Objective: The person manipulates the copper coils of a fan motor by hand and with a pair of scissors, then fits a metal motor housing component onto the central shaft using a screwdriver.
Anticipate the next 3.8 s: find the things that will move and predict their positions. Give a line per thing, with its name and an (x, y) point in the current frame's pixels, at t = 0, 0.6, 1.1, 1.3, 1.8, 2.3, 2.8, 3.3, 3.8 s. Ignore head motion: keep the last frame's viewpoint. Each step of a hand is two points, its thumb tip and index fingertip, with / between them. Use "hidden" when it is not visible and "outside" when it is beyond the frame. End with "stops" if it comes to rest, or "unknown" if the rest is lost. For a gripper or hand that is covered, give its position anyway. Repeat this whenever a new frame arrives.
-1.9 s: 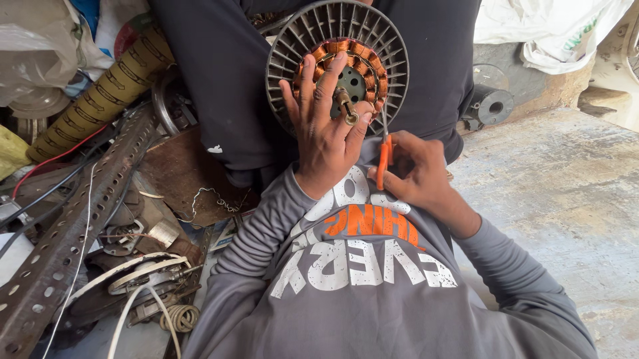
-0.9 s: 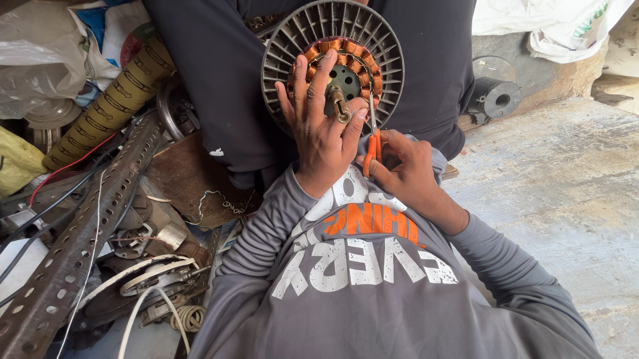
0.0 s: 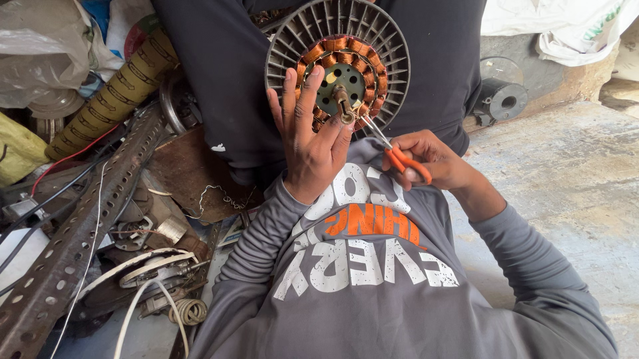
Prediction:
orange-handled scissors: (391, 151) (384, 152) (383, 153) (380, 153) (386, 146) (388, 146) (383, 130) (382, 126) (387, 122)
left hand: (352, 120)/(352, 109) (349, 122)/(348, 113) (351, 119)/(351, 107) (348, 118)/(348, 104) (347, 119)/(349, 107) (359, 110)/(362, 102) (370, 99)/(370, 96) (374, 95)/(372, 93) (376, 94)/(372, 91)
right hand: (407, 178)/(386, 169) (393, 178)/(379, 169) (390, 177)/(375, 165) (387, 178)/(374, 167) (391, 172)/(380, 164) (381, 172)/(379, 151) (369, 152)/(385, 130) (375, 149)/(385, 126) (379, 140)/(387, 124)

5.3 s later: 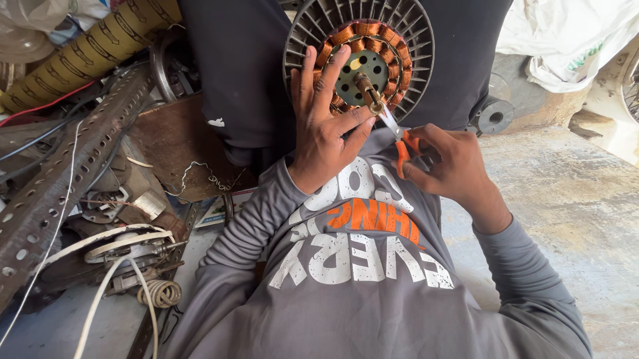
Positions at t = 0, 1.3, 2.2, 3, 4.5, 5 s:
orange-handled scissors: (400, 138) (399, 137) (404, 133) (404, 133) (437, 100) (437, 73)
left hand: (374, 120)/(371, 118) (370, 113)/(370, 111) (372, 114)/(371, 115) (372, 112)/(377, 109) (369, 110)/(371, 101) (359, 117)/(356, 100)
right hand: (403, 164)/(413, 139) (408, 161)/(410, 141) (409, 149)/(414, 131) (410, 158)/(413, 133) (431, 123)/(443, 111) (418, 95)/(435, 77)

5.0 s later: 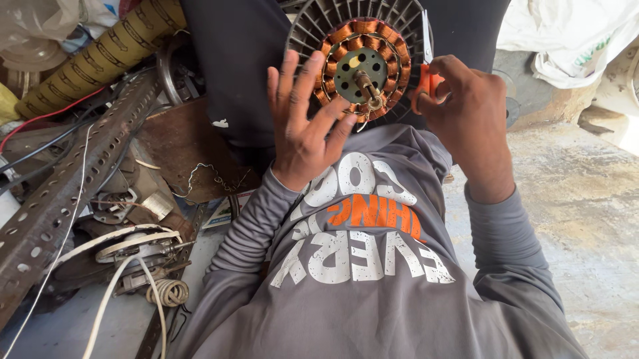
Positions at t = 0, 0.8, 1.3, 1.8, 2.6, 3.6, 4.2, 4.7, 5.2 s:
fan motor stator with copper coils: (360, 72) (346, 81) (209, 84) (341, 90) (365, 67) (367, 64) stops
left hand: (354, 114)/(351, 98) (365, 112)/(365, 88) (181, 98)/(183, 69) (345, 105)/(341, 85) (365, 103)/(363, 80) (369, 116)/(364, 110) (369, 114)/(363, 109) (367, 124)/(357, 116) (367, 128)/(364, 119)
right hand: (412, 91)/(427, 72) (443, 95)/(451, 95) (436, 80)/(441, 80) (437, 95)/(442, 90) (378, 120)/(380, 110) (374, 113)/(375, 101) (372, 109)/(373, 100) (386, 103)/(389, 86) (399, 94)/(403, 86)

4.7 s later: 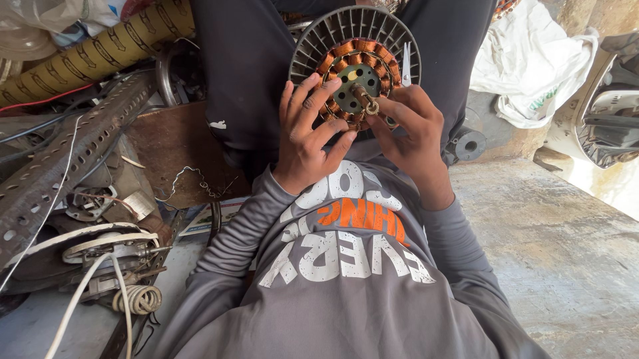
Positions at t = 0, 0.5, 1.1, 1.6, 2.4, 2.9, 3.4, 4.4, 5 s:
orange-handled scissors: (406, 76) (406, 76) (406, 76) (406, 76) (406, 76) (406, 76) (406, 76) (406, 76) (418, 84)
fan motor stator with copper coils: (357, 86) (358, 83) (358, 82) (358, 82) (354, 87) (354, 87) (354, 87) (337, 91) (239, 111)
left hand: (354, 134)/(344, 127) (352, 139)/(350, 130) (358, 129)/(354, 128) (357, 133)/(354, 126) (302, 83)/(283, 52) (271, 57)/(243, 26) (246, 33)/(210, 9) (296, 47)/(334, 29) (204, 88)/(226, 59)
right hand: (371, 117)/(375, 101) (384, 110)/(388, 102) (382, 134)/(385, 129) (363, 139)/(378, 140) (428, 100)/(429, 103) (452, 83)/(468, 62) (442, 77)/(432, 66) (445, 80)/(433, 66) (402, 118)/(421, 94)

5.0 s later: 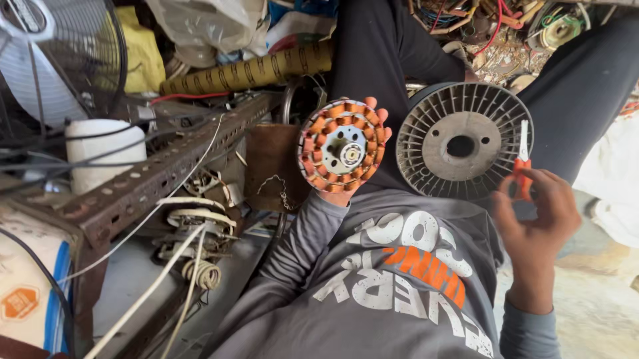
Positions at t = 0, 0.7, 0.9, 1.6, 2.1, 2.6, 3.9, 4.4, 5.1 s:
orange-handled scissors: (523, 165) (433, 238) (394, 201) (524, 152) (502, 149) stops
fan motor stator with copper coils: (341, 147) (358, 153) (362, 157) (413, 157) (460, 144) (458, 154) (452, 150) stops
left hand: (323, 123)/(349, 104) (337, 127)/(365, 114) (347, 127)/(370, 115) (407, 151)/(425, 115) (494, 162)/(499, 116) (437, 194)/(431, 144) (439, 187)/(441, 175) (440, 180)/(438, 174) (442, 179)/(440, 174)
right hand: (498, 193)/(525, 175) (392, 241)/(404, 232) (378, 234)/(384, 216) (490, 185)/(507, 162) (474, 186)/(489, 163) (475, 186)/(487, 174) (446, 186)/(453, 179) stops

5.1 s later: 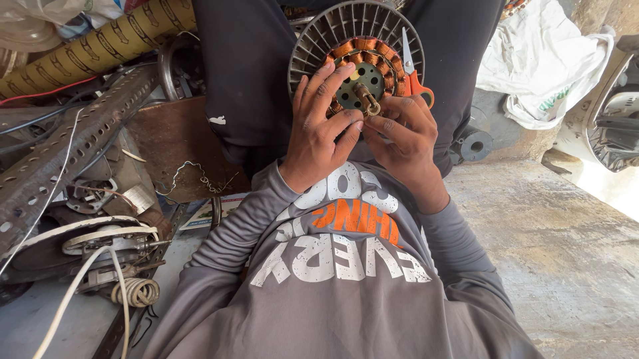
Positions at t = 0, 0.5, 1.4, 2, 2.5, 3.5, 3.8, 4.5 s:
fan motor stator with copper coils: (361, 84) (356, 87) (328, 81) stops
round metal motor housing: hidden hidden outside outside outside (302, 50) (305, 52) (343, 42)
left hand: (360, 123)/(357, 119) (361, 127)/(357, 120) (287, 41)/(278, 7) outside outside (251, 32)/(319, 9) (244, 49)/(320, 10) (344, 138)/outside
right hand: (364, 126)/(369, 117) (365, 128)/(364, 118) (402, 123)/(411, 116) (411, 133)/(420, 131) (425, 119)/(434, 116) (448, 79)/(461, 71) (395, 80)/(419, 55) (350, 127)/outside

